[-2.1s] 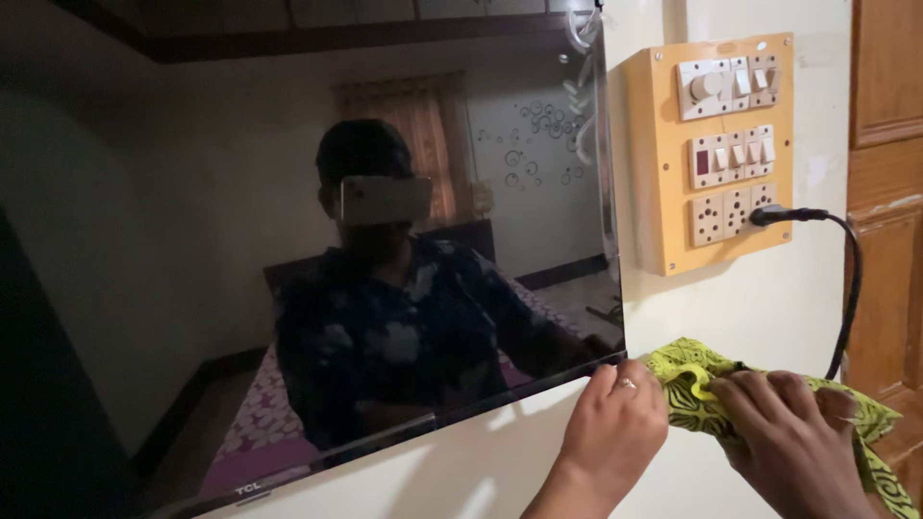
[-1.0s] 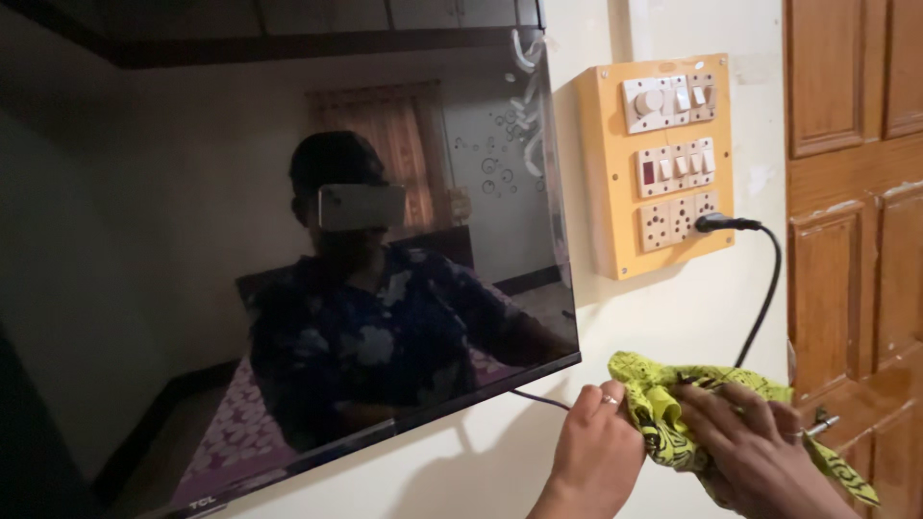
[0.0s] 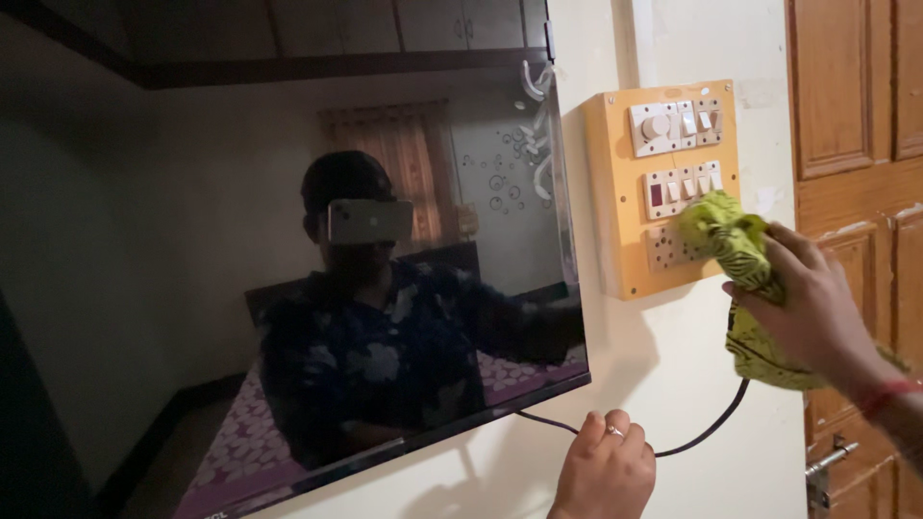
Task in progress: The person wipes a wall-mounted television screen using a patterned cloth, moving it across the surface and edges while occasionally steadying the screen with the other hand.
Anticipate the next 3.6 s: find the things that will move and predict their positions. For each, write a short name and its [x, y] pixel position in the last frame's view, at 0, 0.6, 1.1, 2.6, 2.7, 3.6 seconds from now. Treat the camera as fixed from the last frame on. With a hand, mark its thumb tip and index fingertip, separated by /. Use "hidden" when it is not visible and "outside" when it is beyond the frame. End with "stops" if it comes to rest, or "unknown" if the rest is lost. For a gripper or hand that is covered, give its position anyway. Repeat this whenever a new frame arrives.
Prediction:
yellow-green patterned cloth: [750, 281] [685, 407] [696, 385] [517, 53] [533, 63] [36, 133]
left hand: [638, 458]/[632, 452] [616, 461]/[606, 453] [578, 451]/[573, 416] [349, 371]/[353, 347] [349, 372]/[350, 348] unknown
right hand: [727, 292]/[751, 234] [659, 421]/[672, 412] [565, 416]/[576, 423] [446, 37]/outside [461, 37]/outside outside

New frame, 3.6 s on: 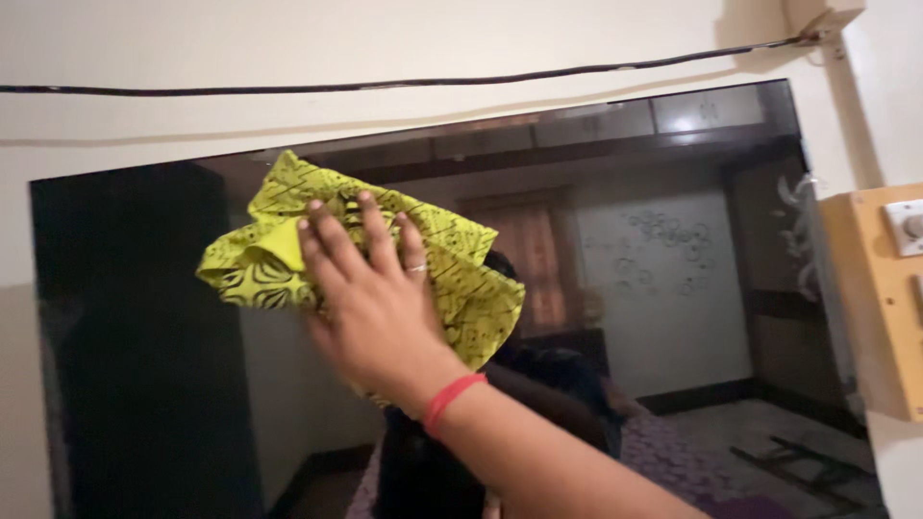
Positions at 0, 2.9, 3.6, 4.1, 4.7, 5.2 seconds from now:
yellow-green patterned cloth: [368, 267] [770, 131] [398, 145] [376, 165] [664, 126] [760, 127]
right hand: [304, 314]/[304, 221] [678, 66]/[720, 79] [253, 90]/[327, 105] [233, 111]/[333, 147] [565, 56]/[606, 100] [701, 73]/[751, 59]

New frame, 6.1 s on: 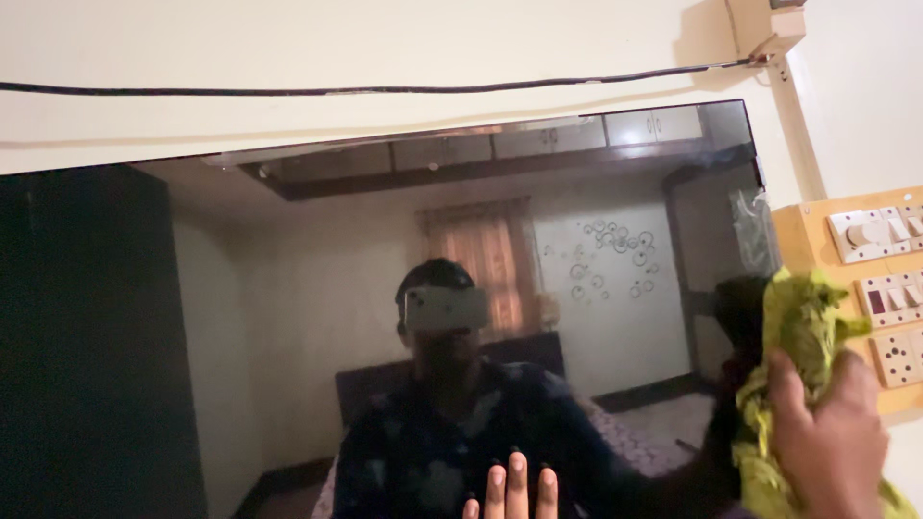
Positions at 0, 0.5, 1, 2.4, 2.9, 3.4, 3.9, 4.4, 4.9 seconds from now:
yellow-green patterned cloth: [796, 382] [726, 435] [669, 468] [782, 453] [661, 482] [662, 518] [752, 401] [448, 429] [546, 273]
right hand: [778, 361]/[829, 376] [664, 473]/[691, 474] [653, 472]/[670, 462] [753, 506]/[790, 453] [650, 502]/[649, 488] outside [693, 417]/[722, 368] [408, 486]/[384, 398] [482, 268]/[491, 223]

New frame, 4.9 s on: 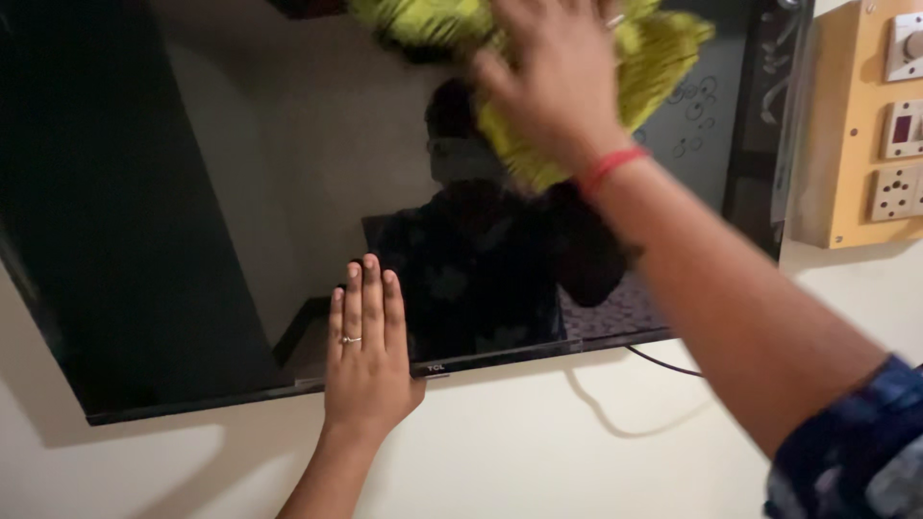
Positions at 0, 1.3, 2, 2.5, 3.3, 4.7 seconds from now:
yellow-green patterned cloth: [548, 65] [208, 278] [307, 75] [394, 163] [515, 284] [515, 315]
left hand: [392, 355]/[383, 272] [470, 319]/[455, 263] [458, 339]/[465, 262] [449, 338]/[461, 259] [487, 346]/[465, 285] [478, 349]/[460, 274]
right hand: [476, 53]/outside [214, 345]/[133, 287] [287, 110]/[264, 33] unknown

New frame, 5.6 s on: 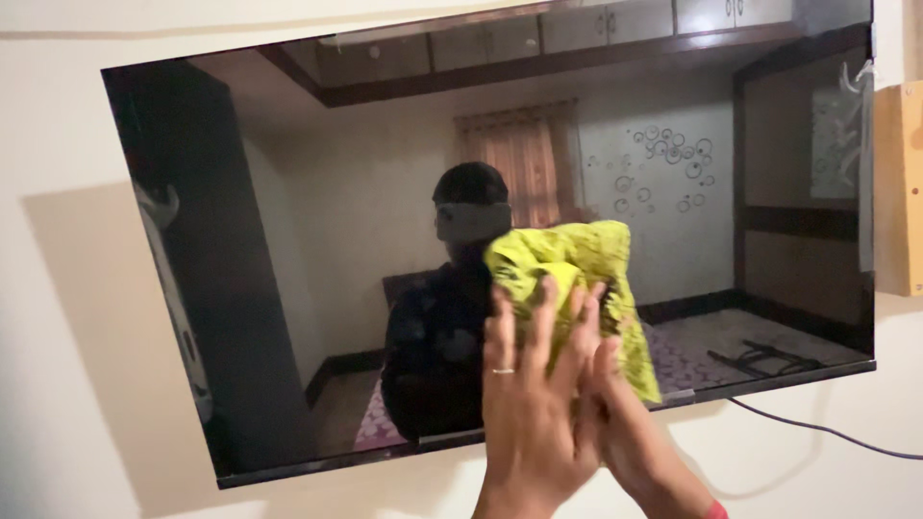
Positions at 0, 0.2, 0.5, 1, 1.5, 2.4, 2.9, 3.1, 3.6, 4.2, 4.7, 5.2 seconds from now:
yellow-green patterned cloth: [570, 303] [496, 299] [500, 312] [327, 326] [359, 351] [336, 426] [359, 429] [466, 408] [394, 429] [255, 371] [203, 196] [269, 422]
left hand: [595, 373]/[577, 294] [566, 335]/[528, 268] [577, 335]/[499, 255] [396, 323]/[288, 282] [424, 347]/[317, 321] [383, 470]/[343, 399] [367, 442]/[360, 396] [485, 467]/[480, 378] [404, 461]/[409, 392] [328, 353]/[232, 312] [285, 191]/[189, 132] [334, 411]/[238, 385]
right hand: [614, 341]/[575, 300] [639, 302]/[538, 272] [641, 279]/[631, 230] [614, 302]/[628, 245] [611, 304]/[624, 247] stops

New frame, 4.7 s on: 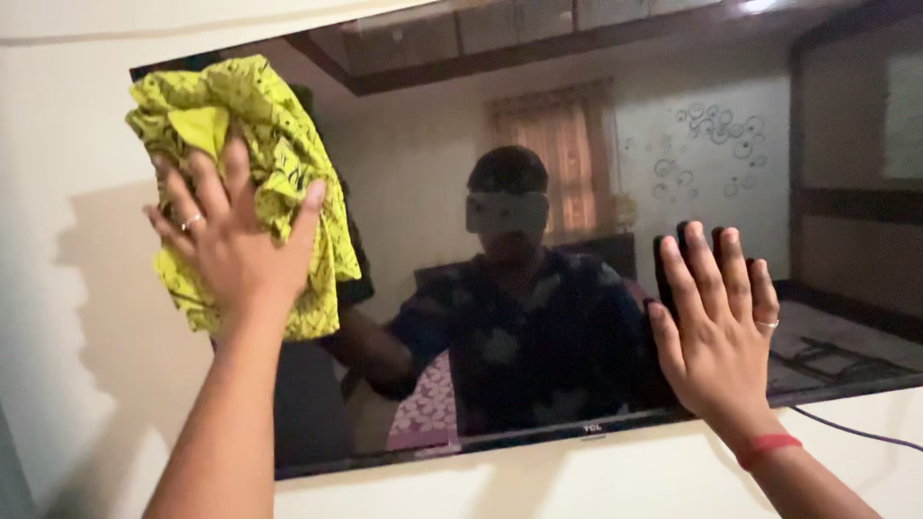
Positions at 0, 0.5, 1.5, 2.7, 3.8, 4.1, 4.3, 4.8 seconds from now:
yellow-green patterned cloth: [245, 195] [309, 413] [390, 84] [265, 108] [347, 361] [549, 331] [555, 336] [332, 399]
left hand: [320, 188]/[232, 133] [370, 404]/[280, 376] [468, 82]/[393, 13] [337, 96]/[239, 37] [404, 334]/[319, 311] [605, 376]/[547, 276] [615, 386]/[560, 280] [386, 375]/[305, 354]
right hand: [655, 304]/[671, 239] [656, 306]/[669, 243] [643, 290]/[658, 227] [651, 296]/[666, 233] [639, 307]/[653, 246] stops

